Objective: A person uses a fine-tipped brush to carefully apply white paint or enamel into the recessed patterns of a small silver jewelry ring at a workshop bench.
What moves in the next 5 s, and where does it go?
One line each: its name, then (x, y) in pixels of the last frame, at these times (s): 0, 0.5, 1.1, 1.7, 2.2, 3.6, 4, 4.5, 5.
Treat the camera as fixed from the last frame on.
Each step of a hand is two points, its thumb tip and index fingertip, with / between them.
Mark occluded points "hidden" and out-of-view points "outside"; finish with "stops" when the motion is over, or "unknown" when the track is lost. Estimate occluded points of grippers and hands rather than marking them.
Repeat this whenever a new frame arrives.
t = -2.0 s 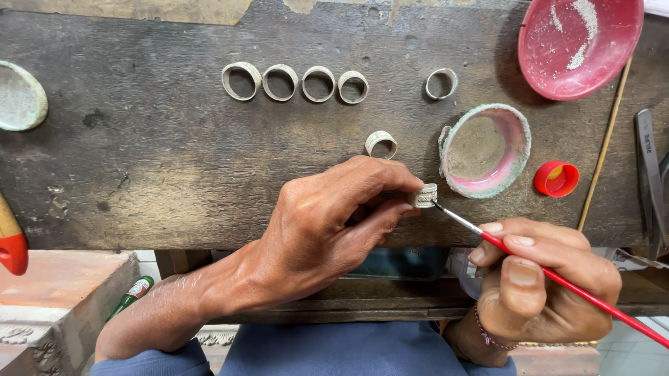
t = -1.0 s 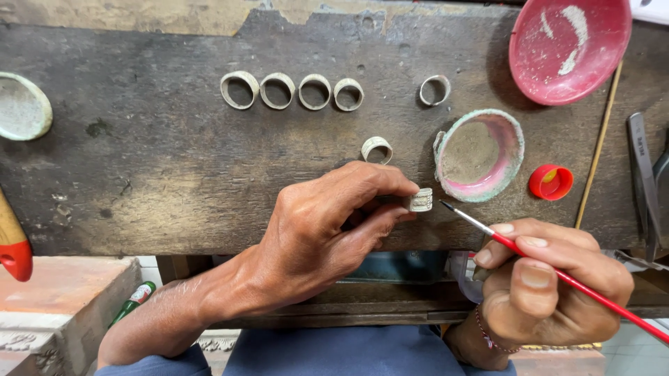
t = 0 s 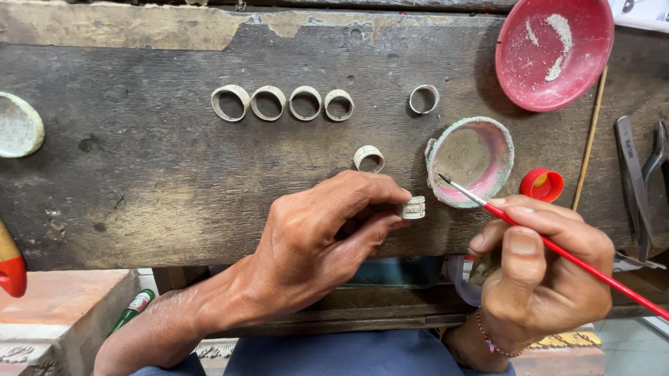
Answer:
fine-tipped red paintbrush: (555, 248) (548, 280) (542, 286) (542, 285) (555, 277) (555, 275) (561, 258) (557, 247) (554, 248)
right hand: (521, 224)/(521, 215) (521, 262)/(521, 253) (506, 262)/(511, 253) (506, 261)/(510, 253) (531, 262)/(532, 246) (520, 253)/(524, 245) (529, 237)/(530, 229) (522, 220)/(520, 211) (522, 226)/(522, 219)

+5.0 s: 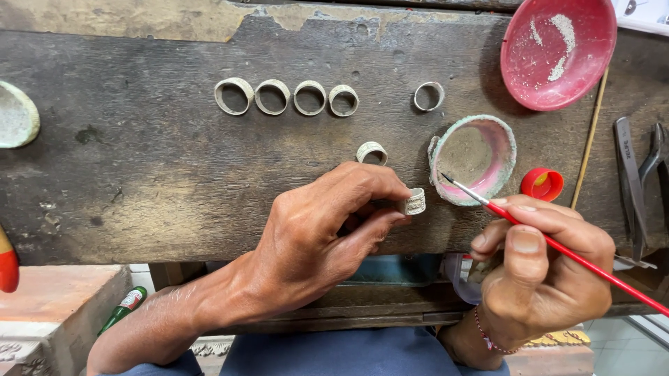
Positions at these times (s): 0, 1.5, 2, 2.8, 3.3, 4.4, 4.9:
fine-tipped red paintbrush: (557, 245) (540, 283) (540, 282) (561, 243) (557, 240) (547, 284) (542, 282)
right hand: (525, 223)/(525, 216) (506, 259)/(508, 249) (505, 258)/(509, 252) (530, 220)/(529, 215) (522, 214)/(523, 207) (509, 260)/(513, 251) (507, 259)/(509, 248)

